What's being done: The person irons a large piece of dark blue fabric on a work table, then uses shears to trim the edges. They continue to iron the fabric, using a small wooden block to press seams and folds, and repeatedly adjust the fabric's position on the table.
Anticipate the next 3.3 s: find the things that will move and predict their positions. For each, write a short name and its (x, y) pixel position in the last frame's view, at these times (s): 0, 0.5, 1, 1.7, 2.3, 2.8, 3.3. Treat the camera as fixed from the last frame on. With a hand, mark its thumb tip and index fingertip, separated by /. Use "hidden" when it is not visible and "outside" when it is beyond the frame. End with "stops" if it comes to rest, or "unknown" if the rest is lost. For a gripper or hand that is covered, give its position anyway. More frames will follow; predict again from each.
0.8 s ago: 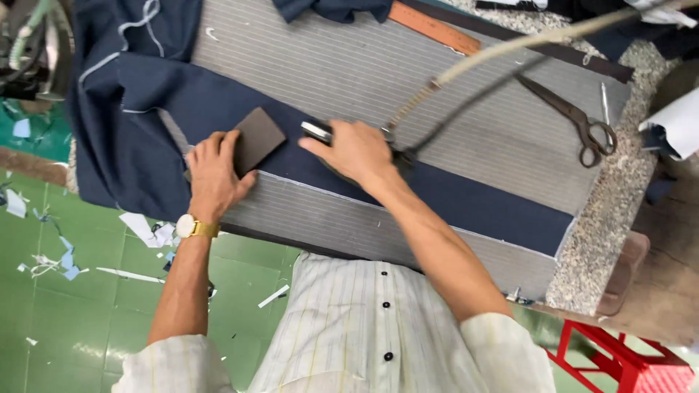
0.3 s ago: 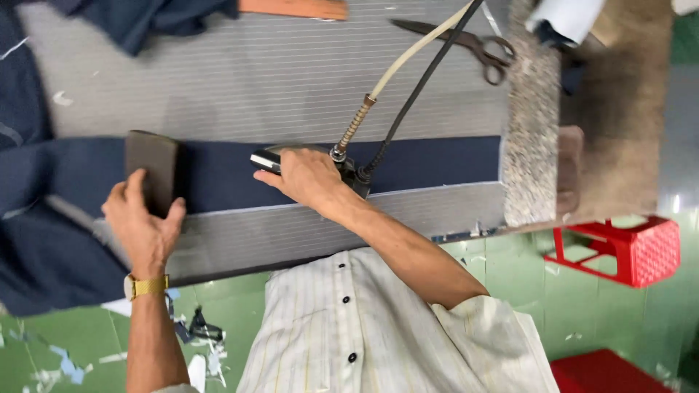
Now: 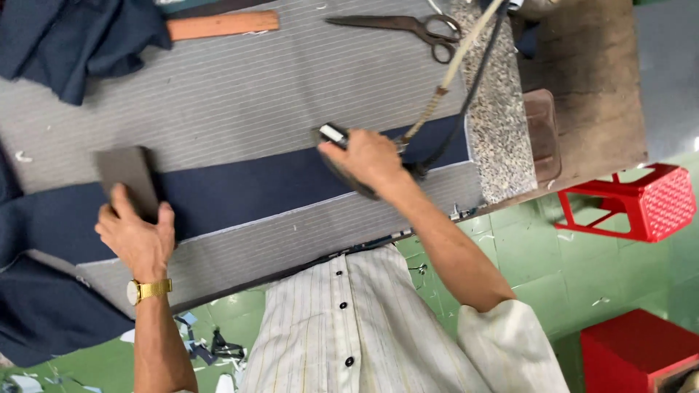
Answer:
steam iron with black handle: (366, 166) (463, 144) (487, 138) (571, 137) (564, 126) stops
dark brown wooden block: (130, 186) (200, 184) (344, 142) (473, 118) (468, 112) (336, 83) (329, 89)
left hand: (164, 208)/(115, 187) (240, 190)/(188, 170) (383, 156)/(349, 126) (494, 148)/(482, 107) (482, 145)/(473, 102) (372, 124)/(372, 110) (341, 213)/(342, 206)
right hand: (318, 145)/(348, 152) (446, 110)/(465, 127) (474, 114)/(492, 124) (561, 107)/(577, 129) (565, 83)/(581, 102) (496, 115)/(495, 107) (438, 128)/(442, 114)

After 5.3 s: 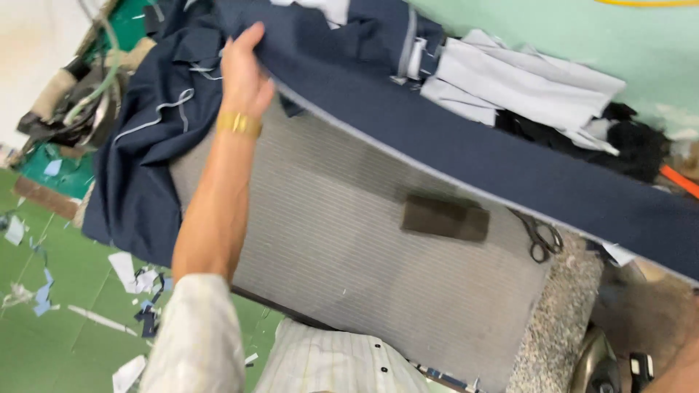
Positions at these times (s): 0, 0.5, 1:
long dark blue fabric trouser piece: (437, 136) (400, 106) (400, 106)
left hand: (261, 26)/(256, 22) (219, 155)/(209, 150) (174, 115)/(147, 105)

